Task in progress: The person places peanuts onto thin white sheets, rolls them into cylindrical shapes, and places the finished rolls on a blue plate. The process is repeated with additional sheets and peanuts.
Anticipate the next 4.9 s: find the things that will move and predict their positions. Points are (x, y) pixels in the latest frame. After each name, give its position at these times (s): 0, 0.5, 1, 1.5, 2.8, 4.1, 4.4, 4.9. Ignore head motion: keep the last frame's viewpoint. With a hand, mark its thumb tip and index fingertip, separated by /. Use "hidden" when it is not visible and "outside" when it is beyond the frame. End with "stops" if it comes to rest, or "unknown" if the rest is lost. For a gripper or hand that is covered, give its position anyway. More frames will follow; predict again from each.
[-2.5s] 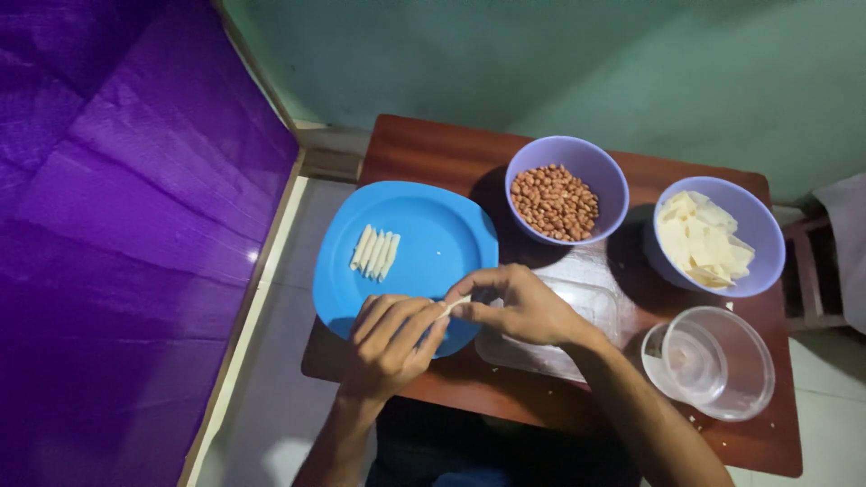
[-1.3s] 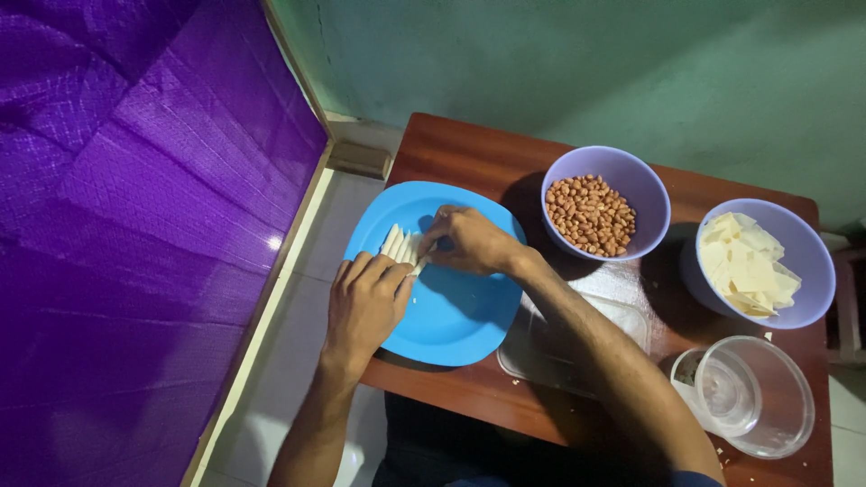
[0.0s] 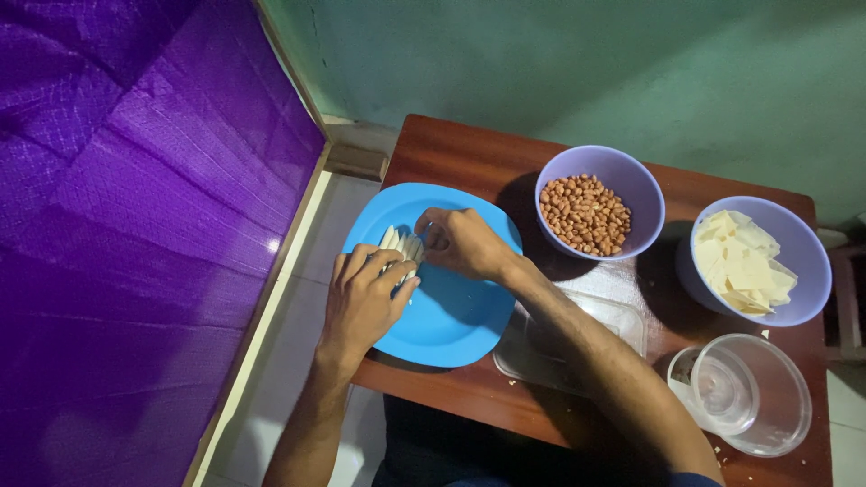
left hand: (417, 280)/(412, 270) (418, 278)/(411, 267) (417, 280)/(411, 267) (411, 265)/(411, 266) (624, 253)/(642, 199) (617, 240)/(627, 206) (596, 255)/(622, 204) (604, 216)/(616, 203)
right hand: (426, 259)/(416, 234) (425, 261)/(420, 238) (425, 257)/(419, 237) (447, 228)/(442, 226) (723, 295)/(731, 242) (771, 289)/(776, 256) (730, 300)/(731, 243) (767, 275)/(766, 254)

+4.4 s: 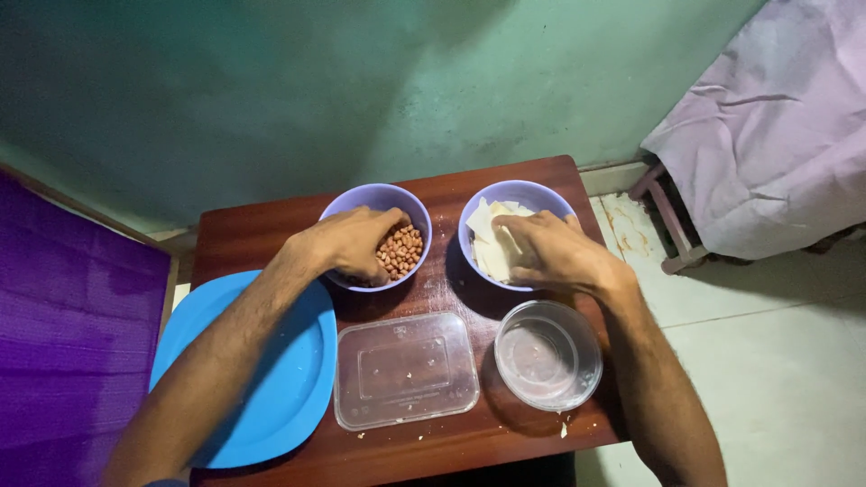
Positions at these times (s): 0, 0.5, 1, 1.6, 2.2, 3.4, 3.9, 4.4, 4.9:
thin white square sheet: (506, 239) (505, 241) (519, 228) (518, 227) (528, 209) (514, 235) (518, 209) (521, 203) (508, 208)
left hand: (383, 285)/(398, 229) (382, 247)/(393, 229) (409, 231)/(401, 225) (508, 234)/(511, 170) (478, 228)/(495, 178) (487, 217)/(496, 170) (486, 212)/(493, 168) (520, 214)/(514, 203) (499, 217)/(499, 211)
right hand: (514, 276)/(498, 226) (520, 246)/(514, 229) (534, 224)/(529, 213) (526, 229)/(522, 206) (546, 206)/(538, 189) (511, 257)/(505, 232) (534, 201)/(530, 190) (546, 196)/(540, 175) (529, 201)/(528, 186)

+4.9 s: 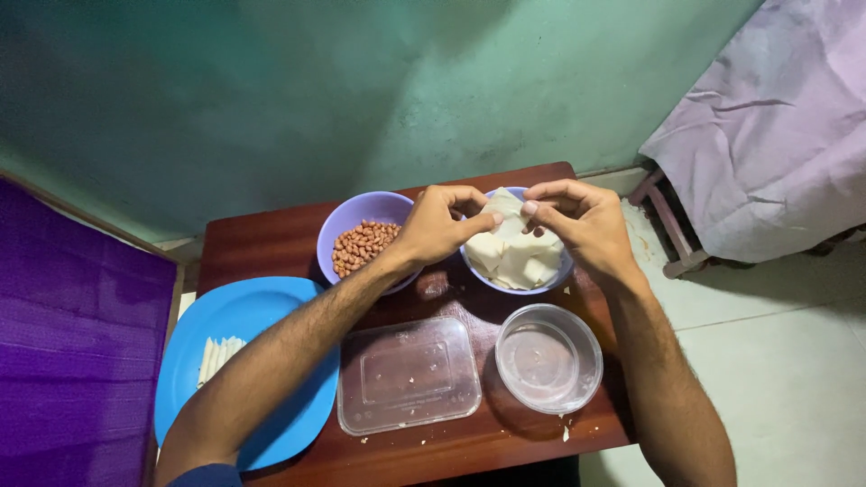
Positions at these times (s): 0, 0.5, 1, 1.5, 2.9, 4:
thin white square sheet: (506, 214) (490, 227) (456, 252) (404, 280) (324, 336) (332, 325)
left hand: (497, 222)/(498, 217) (493, 235)/(487, 233) (468, 253)/(461, 248) (391, 298)/(384, 229) (306, 330)/(309, 309) (311, 315)/(319, 300)
right hand: (526, 207)/(526, 192) (509, 226)/(508, 208) (473, 255)/(468, 232) (420, 305)/(420, 238) (335, 339)/(325, 312) (346, 320)/(338, 297)

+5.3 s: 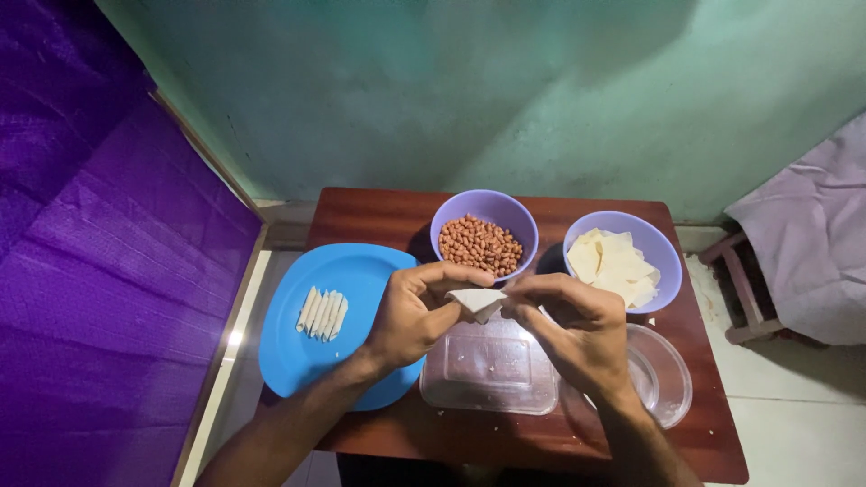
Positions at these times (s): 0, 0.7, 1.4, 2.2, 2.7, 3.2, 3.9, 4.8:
thin white square sheet: (478, 302) (488, 298) (495, 307) (488, 356) (488, 350) stops
left hand: (469, 302)/(489, 273) (491, 302)/(501, 272) (482, 313)/(487, 286) (476, 404)/(477, 388) (495, 399)/(485, 370) (496, 395)/(487, 367) (494, 392)/(488, 368) (499, 403)/(487, 372)
right hand: (504, 301)/(503, 290) (517, 302)/(515, 287) (514, 309)/(510, 290) (505, 364)/(504, 342) (496, 261)/(476, 239) (495, 224)/(487, 223) (481, 232)/(473, 233) (480, 230)/(487, 236)

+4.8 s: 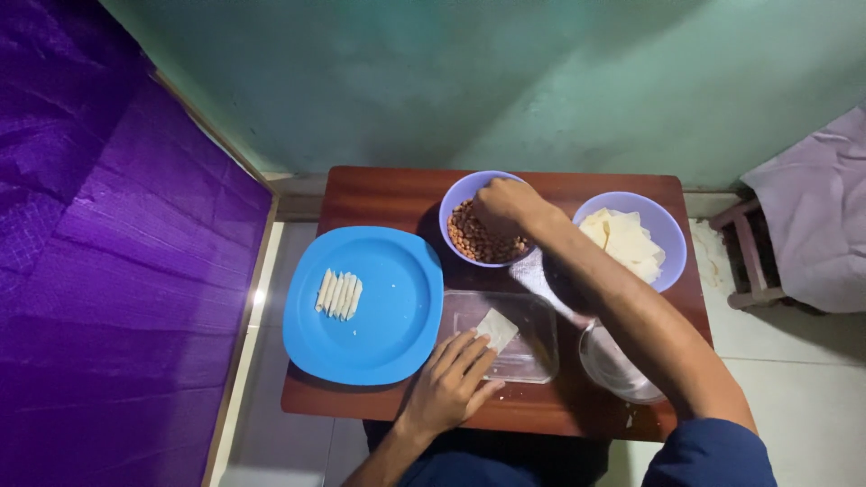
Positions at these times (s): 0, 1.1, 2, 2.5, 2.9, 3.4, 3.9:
left hand: (504, 380)/(493, 353) (474, 243)/(482, 219) (472, 241)/(476, 228) (482, 371)/(495, 342) (496, 373)/(495, 341) (499, 373)/(496, 361) (507, 383)/(494, 382)
right hand: (488, 210)/(495, 216) (532, 226)/(530, 220) (512, 214)/(513, 203) (521, 354)/(519, 336) (501, 359)/(500, 340) (592, 369)/(623, 353) (599, 369)/(619, 359)

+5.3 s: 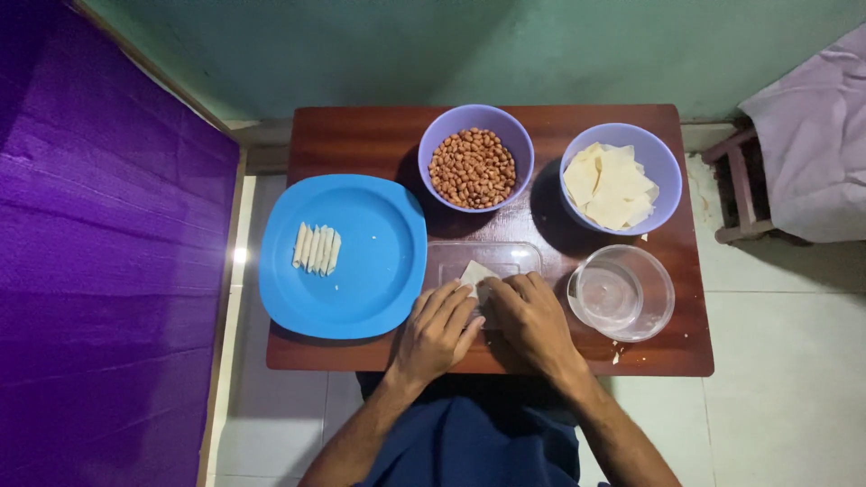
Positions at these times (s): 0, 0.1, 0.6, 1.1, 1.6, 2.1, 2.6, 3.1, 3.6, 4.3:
left hand: (485, 315)/(475, 300) (484, 317)/(474, 301) (481, 312)/(474, 295) (483, 313)/(476, 293) (484, 309)/(477, 294) (476, 301)/(476, 295) (472, 295)/(472, 291) (468, 299)/(471, 295) (467, 299)/(472, 293) (471, 287)/(473, 288)
right hand: (493, 294)/(483, 282) (495, 294)/(484, 280) (490, 305)/(479, 295) (488, 304)/(480, 299) (488, 308)/(484, 298) (487, 307)/(486, 298) (484, 304)/(481, 297) (482, 310)/(478, 303) (480, 302)/(479, 299) (493, 291)/(488, 285)

